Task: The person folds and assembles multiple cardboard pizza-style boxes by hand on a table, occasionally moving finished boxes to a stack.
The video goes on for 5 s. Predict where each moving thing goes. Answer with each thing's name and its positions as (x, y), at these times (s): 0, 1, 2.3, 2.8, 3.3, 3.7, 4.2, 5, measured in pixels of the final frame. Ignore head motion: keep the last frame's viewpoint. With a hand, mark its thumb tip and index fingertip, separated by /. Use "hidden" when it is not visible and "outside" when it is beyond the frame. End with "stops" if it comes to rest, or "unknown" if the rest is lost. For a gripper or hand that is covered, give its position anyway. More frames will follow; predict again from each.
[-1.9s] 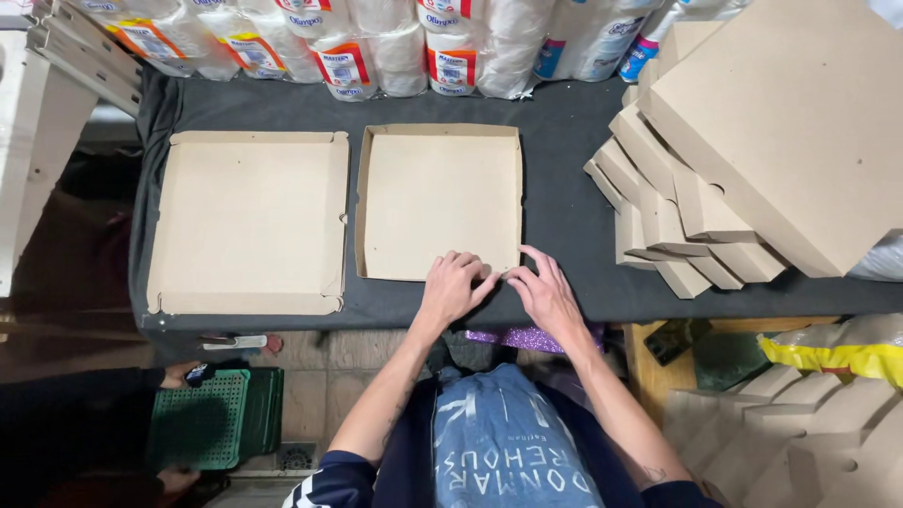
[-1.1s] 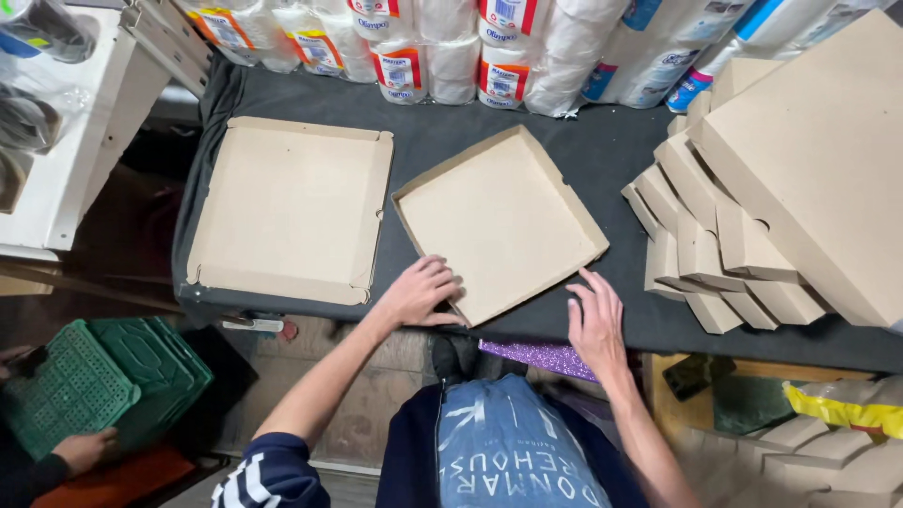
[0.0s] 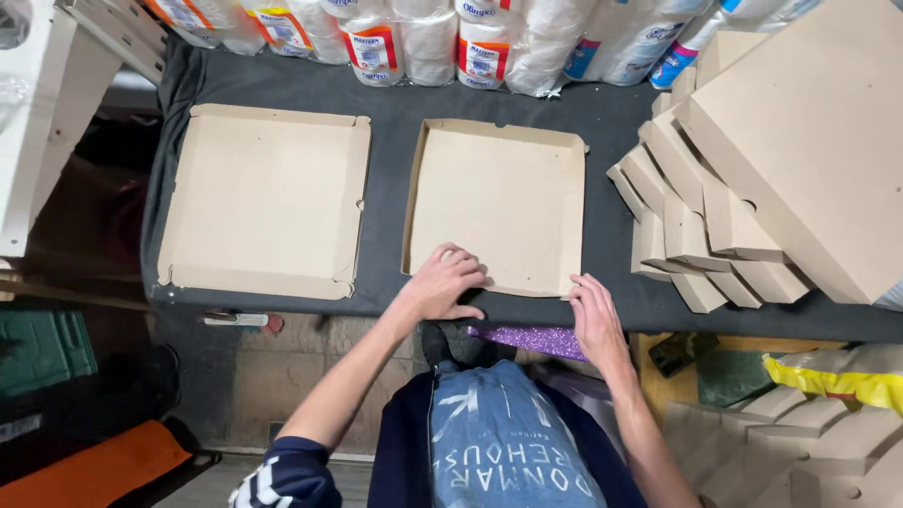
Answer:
brown cardboard pizza box tray: (497, 209) (476, 187) (465, 183) (477, 205) (495, 250) (488, 234) (415, 239) (213, 209)
left hand: (484, 319)/(483, 285) (510, 284)/(497, 286) (502, 282)/(491, 281) (475, 296)/(477, 277) (404, 302)/(431, 287) (375, 283)/(384, 294) (345, 348)/(319, 298) (165, 259)/(142, 239)
right hand: (573, 301)/(570, 299) (518, 293)/(519, 290) (514, 294)/(516, 286) (549, 310)/(551, 307) (558, 282)/(606, 241) (550, 299)/(555, 284) (536, 267)/(531, 279) (314, 269)/(349, 223)

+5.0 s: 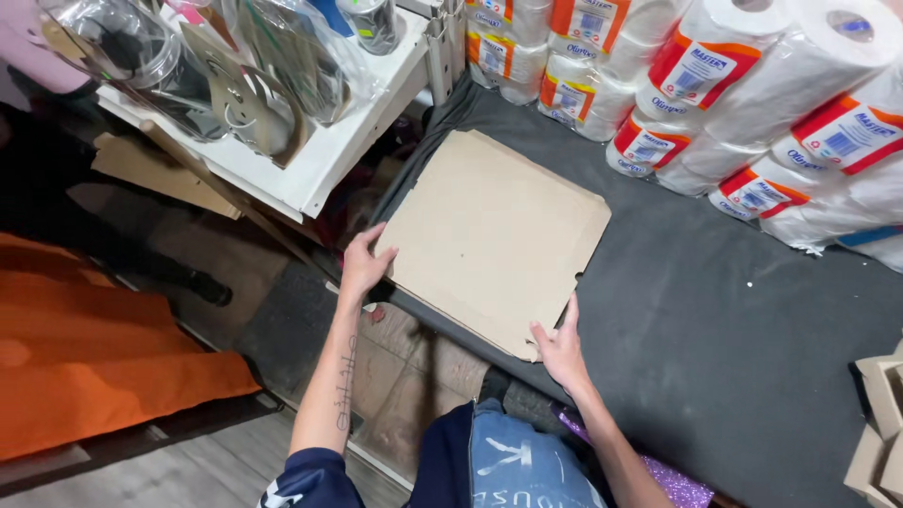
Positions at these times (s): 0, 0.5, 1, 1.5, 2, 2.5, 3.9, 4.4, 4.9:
brown cardboard pizza box tray with small dark spots: outside outside outside outside outside outside outside (710, 346) (739, 318)
left hand: (395, 249)/(383, 224) (412, 223)/(392, 224) (400, 226)/(390, 219) (412, 220)/(402, 196) (430, 205)/(412, 195) (528, 261)/(520, 229) outside (645, 308)/(618, 310) (616, 290)/(626, 257)
right hand: (533, 323)/(574, 292) (543, 312)/(571, 298) (533, 301)/(576, 269) (533, 298)/(572, 279) (542, 288)/(569, 280) (599, 336)/(612, 320) outside (806, 430)/(812, 398) (839, 406)/(830, 373)

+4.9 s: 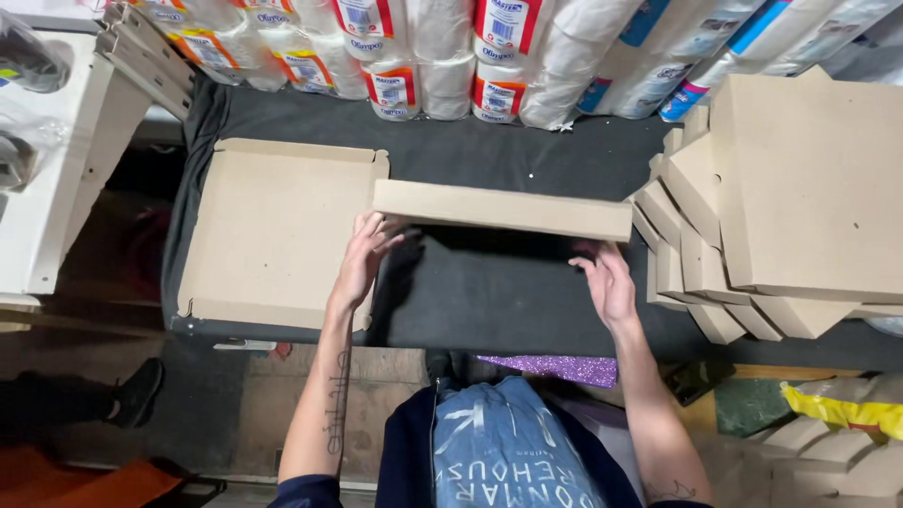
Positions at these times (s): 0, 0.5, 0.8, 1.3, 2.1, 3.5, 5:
brown cardboard pizza box tray with small dark spots: (502, 214) (499, 235) (489, 239) (489, 241) (494, 236) (501, 218) (522, 220)
left hand: (385, 236)/(390, 203) (348, 244)/(384, 214) (400, 239)/(411, 221) (535, 342)/(521, 323) (487, 357)/(500, 315) (542, 305)/(518, 304) (539, 325)/(530, 318)
right hand: (599, 252)/(587, 229) (609, 264)/(596, 239) (584, 257)/(562, 245) (547, 336)/(558, 331) (581, 317)/(579, 313) (547, 312)/(550, 310) (544, 329)/(549, 324)

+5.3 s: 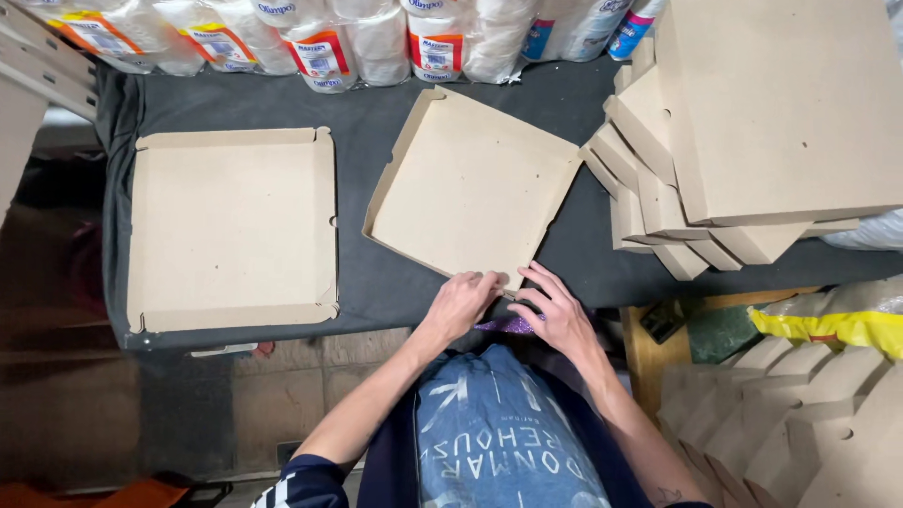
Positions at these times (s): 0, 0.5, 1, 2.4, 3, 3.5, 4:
brown cardboard pizza box tray with small dark spots: (473, 192) (447, 214) (430, 200) (444, 189) (452, 227) (452, 240) (335, 279)
left hand: (501, 295)/(496, 286) (491, 309)/(488, 309) (495, 280)/(496, 276) (485, 288)/(476, 290) (396, 292)/(419, 268) (358, 330)/(364, 318) (253, 350)/(257, 342)
right hand: (512, 307)/(515, 299) (510, 313)/(510, 309) (505, 283)/(505, 279) (489, 296)/(491, 293) (565, 296)/(565, 276) (523, 280)/(518, 250) (452, 293)/(449, 274)

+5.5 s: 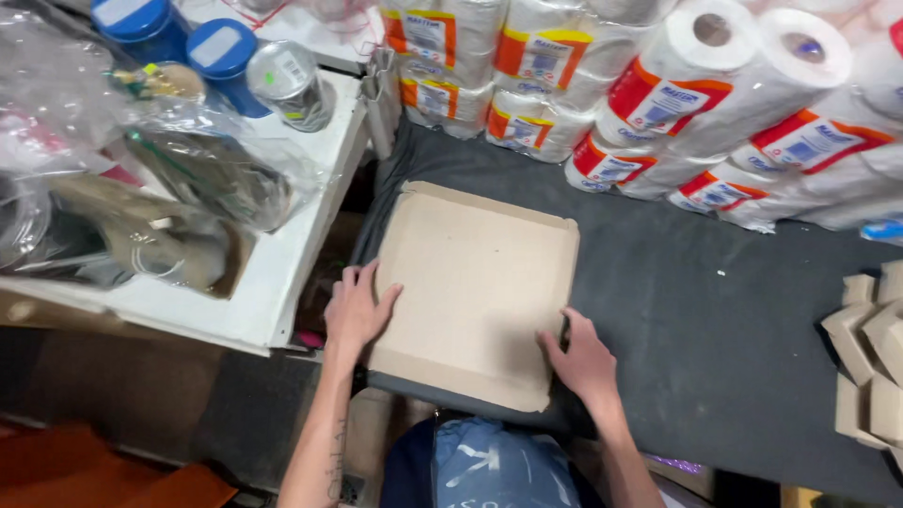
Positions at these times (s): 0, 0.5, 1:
brown cardboard pizza box tray with small dark spots: (476, 294) (488, 296) (577, 279)
left hand: (397, 285)/(375, 263) (397, 288)/(376, 268) (675, 355)/(666, 323)
right hand: (542, 331)/(563, 312) (541, 335)/(567, 317) (853, 442)/(847, 444)

